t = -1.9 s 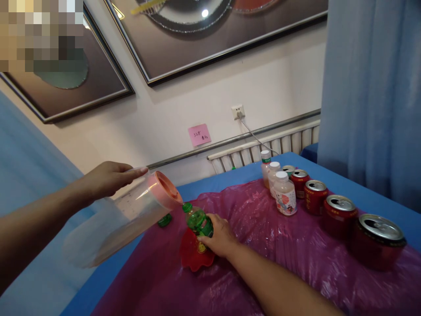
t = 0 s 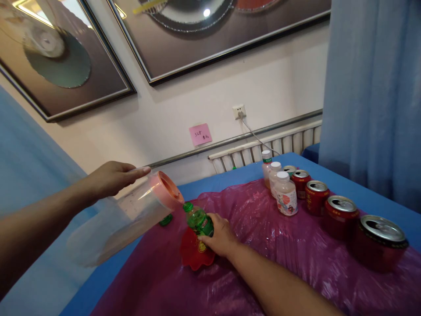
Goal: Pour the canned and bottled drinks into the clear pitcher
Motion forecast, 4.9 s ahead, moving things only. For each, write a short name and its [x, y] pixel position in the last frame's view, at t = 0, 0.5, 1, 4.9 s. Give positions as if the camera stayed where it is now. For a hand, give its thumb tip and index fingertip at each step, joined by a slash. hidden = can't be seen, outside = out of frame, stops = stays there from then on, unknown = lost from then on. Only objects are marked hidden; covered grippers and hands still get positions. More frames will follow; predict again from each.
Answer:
clear pitcher with orange lid: [127, 218] [132, 231] [136, 242] [135, 256]
green plastic tea bottle: [199, 221] [200, 222] [203, 224] [300, 213]
right hand: [200, 238]/[204, 217] [200, 238]/[203, 218] [203, 238]/[206, 219] [212, 216]/[214, 211]

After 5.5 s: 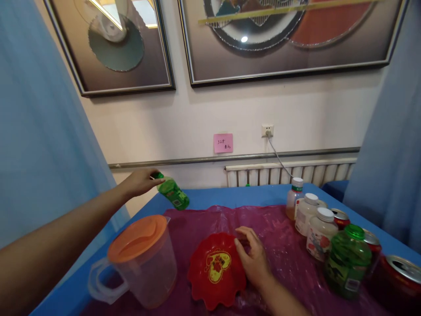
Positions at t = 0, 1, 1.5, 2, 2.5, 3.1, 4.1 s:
clear pitcher with orange lid: [145, 263] [145, 263] [145, 263] [151, 243] [158, 221] [163, 215] [161, 214]
green plastic tea bottle: [172, 192] [229, 236] [229, 238] [226, 244] [223, 241] stops
left hand: [166, 178]/[161, 179] [185, 291]/[186, 269] [101, 275]/[107, 268] unknown
right hand: [237, 240]/[235, 232] [227, 257]/[230, 231] [227, 257]/[230, 232] [224, 263]/[226, 236] stops

